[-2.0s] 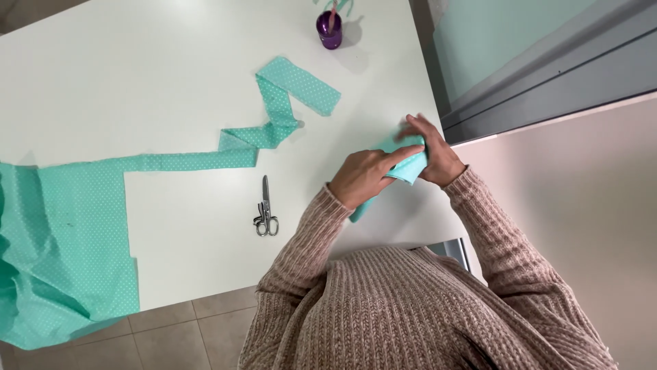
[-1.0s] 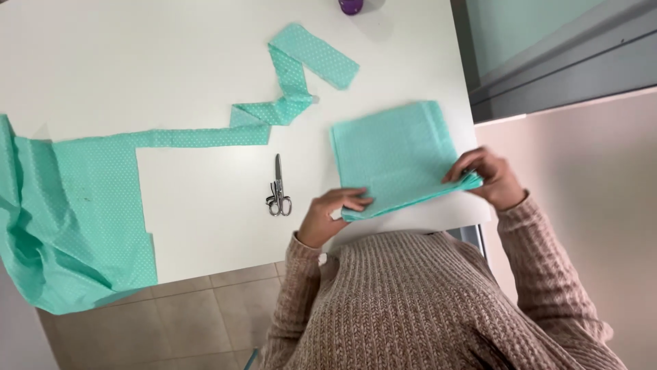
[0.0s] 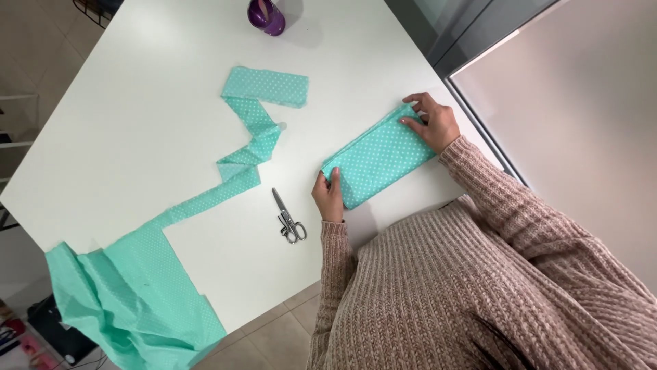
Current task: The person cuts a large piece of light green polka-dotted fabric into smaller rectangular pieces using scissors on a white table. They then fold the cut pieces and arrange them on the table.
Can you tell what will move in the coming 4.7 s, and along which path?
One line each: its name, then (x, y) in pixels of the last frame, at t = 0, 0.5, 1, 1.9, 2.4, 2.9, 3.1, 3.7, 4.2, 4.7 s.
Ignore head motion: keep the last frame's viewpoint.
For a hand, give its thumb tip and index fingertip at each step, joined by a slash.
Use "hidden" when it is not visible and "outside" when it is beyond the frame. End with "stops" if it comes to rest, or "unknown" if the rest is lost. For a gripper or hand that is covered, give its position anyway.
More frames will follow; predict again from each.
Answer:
stack of green polka-dot fabric squares: (378, 156) (382, 155) (381, 156) (378, 156) (377, 156) (378, 157) (378, 156) (377, 155) (378, 155) (386, 184)
left hand: (338, 168)/(338, 175) (340, 166)/(343, 176) (328, 163)/(333, 170) (327, 167)/(330, 172) (326, 167)/(330, 172) (326, 167)/(330, 172) (327, 167)/(331, 172) (332, 171)/(331, 171) (379, 160)/(369, 143) (353, 200)/(344, 201)
right hand: (402, 119)/(408, 99) (405, 117)/(413, 90) (404, 103)/(417, 85) (405, 102)/(412, 85) (405, 103)/(412, 86) (405, 103)/(412, 86) (406, 103)/(413, 86) (402, 121)/(411, 90) (394, 152)/(385, 115) (446, 159)/(441, 146)

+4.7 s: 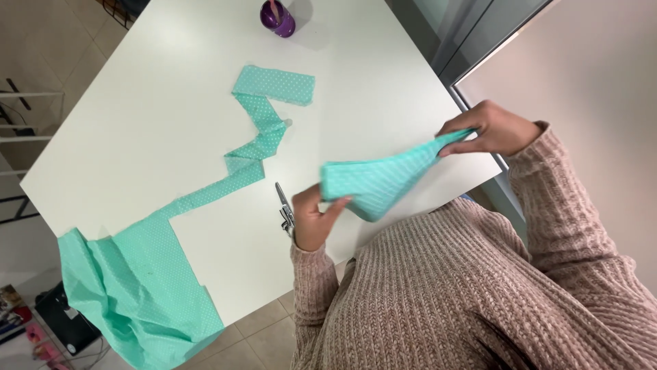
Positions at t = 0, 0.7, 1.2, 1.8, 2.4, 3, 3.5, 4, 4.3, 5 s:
stack of green polka-dot fabric squares: (385, 180) (382, 150) (372, 155) (376, 150) (370, 159) (355, 163) stops
left hand: (353, 194)/(344, 195) (367, 163)/(356, 138) (363, 157)/(347, 136) (360, 155)/(342, 137) (356, 167)/(333, 156) (343, 166)/(321, 152) (342, 167)/(319, 153) (339, 167)/(312, 156) (340, 167)/(316, 154) (334, 192)/(315, 182)
right hand: (445, 157)/(440, 144) (341, 184)/(330, 156) (363, 149)/(358, 115) (395, 117)/(394, 87) (372, 130)/(358, 107) (366, 131)/(350, 115) (365, 127)/(349, 110) (366, 127)/(352, 103) (367, 127)/(351, 102) (365, 126)/(350, 109)

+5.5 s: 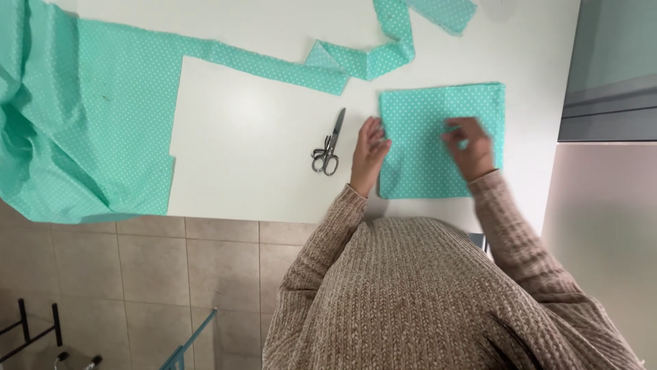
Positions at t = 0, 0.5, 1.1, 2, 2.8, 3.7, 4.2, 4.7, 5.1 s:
stack of green polka-dot fabric squares: (439, 141) (452, 143) (447, 141) (453, 144) stops
left hand: (393, 140)/(373, 115) (412, 154)/(413, 127) (397, 141)/(398, 129) (404, 148)/(403, 126) (394, 140)/(398, 128) (398, 142)/(401, 136) (399, 143)/(403, 135) (404, 144)/(406, 135) (408, 145)/(410, 135)
right hand: (442, 134)/(446, 119) (415, 135)/(426, 138) (418, 137)/(421, 137) (406, 139)/(413, 129) (418, 136)/(418, 136) (420, 132)/(418, 133) (420, 131)/(416, 131) (405, 142)/(419, 134) (422, 139)/(429, 139)

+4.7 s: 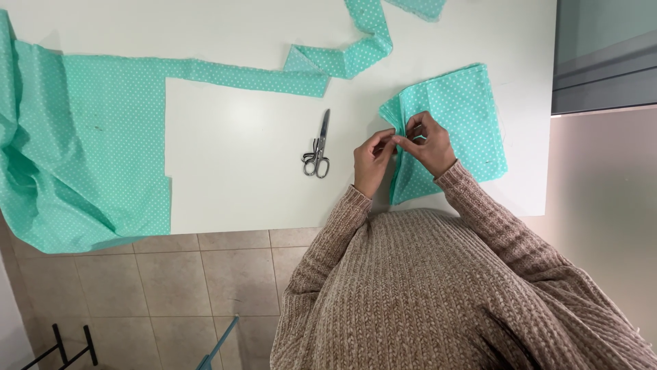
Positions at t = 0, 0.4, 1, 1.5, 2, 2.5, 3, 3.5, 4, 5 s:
stack of green polka-dot fabric squares: (447, 133) (447, 133) (448, 128) (431, 135) (430, 131) (431, 131) (431, 132) (431, 132) (413, 143) (346, 138)
green polka-dot fabric square: hidden hidden hidden hidden hidden (429, 126) (432, 127) (431, 128) (452, 130) (458, 104)
metal scissors: (318, 148) (318, 148) (318, 148) (318, 148) (318, 148) (318, 148) (318, 148) (318, 148) (318, 148) (253, 153)
left hand: (394, 140)/(395, 131) (399, 142)/(400, 131) (389, 136)/(392, 124) (371, 139)/(363, 119) (391, 149)/(382, 133) (386, 145)/(385, 128) (384, 144)/(383, 134) (388, 148)/(389, 137) (393, 154)/(394, 124) (288, 161)/(264, 133)
right hand: (396, 138)/(409, 128) (413, 133)/(421, 132) (407, 129)/(412, 124) (391, 129)/(394, 119) (393, 129)/(397, 119) (396, 139)/(398, 133) (398, 137)/(396, 133) (403, 140)/(399, 135) (469, 111)/(476, 103) (405, 152)/(411, 125)

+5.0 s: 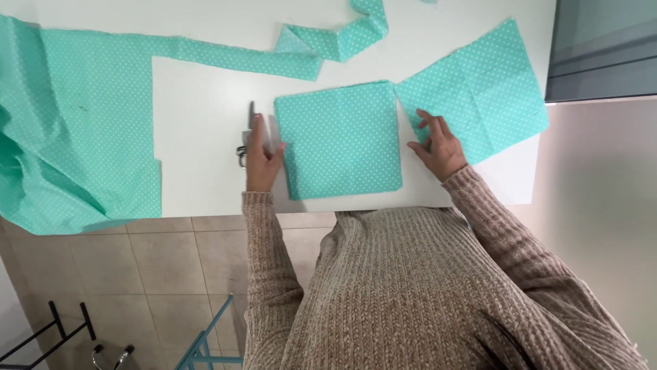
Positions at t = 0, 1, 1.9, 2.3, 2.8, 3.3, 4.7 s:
green polka-dot fabric square: (475, 95) (497, 44) (497, 44) (497, 44) hidden hidden hidden
green polka-dot fabric square: hidden (362, 123) (427, 141) (511, 145) (473, 104) (484, 83) (484, 83)
metal scissors: (248, 137) (262, 108) stops
left hand: (286, 145)/(262, 115) (369, 140)/(366, 109) (348, 148)/(343, 149) (431, 151)/(420, 157) (412, 109)/(410, 96) (387, 98)/(385, 84) (343, 118)/(341, 109)
right hand: (410, 140)/(418, 111) (405, 92)/(412, 82) (508, 150)/(512, 149) (603, 115)/(614, 104) (523, 59)/(526, 52) (550, 52)/(559, 40) (382, 123)/(392, 93)

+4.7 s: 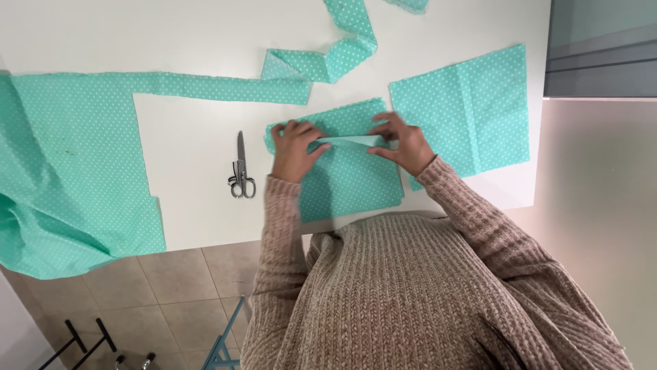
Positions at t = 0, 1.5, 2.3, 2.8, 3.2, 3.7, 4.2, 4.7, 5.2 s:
green polka-dot fabric square: (346, 159) (453, 114) (462, 112) (462, 112) (462, 112) (462, 112) (462, 112) hidden hidden
green polka-dot fabric square: hidden (329, 160) (329, 160) (329, 160) (332, 152) (348, 156) (451, 133) (458, 111) (449, 109)
left hand: (328, 147)/(325, 138) (412, 165)/(413, 146) (370, 125)/(365, 96) (382, 134)/(375, 118) (382, 133)/(371, 116) (362, 134)/(363, 120) (388, 128)/(389, 122) (405, 109)/(391, 101) (400, 146)/(386, 128)
right hand: (367, 150)/(374, 120) (491, 136)/(515, 97) (513, 124)/(532, 103) (381, 109)/(391, 101) (383, 111)/(392, 107) (370, 152)/(371, 137) (515, 121)/(508, 112) (495, 96)/(510, 111) (492, 130)/(502, 125)

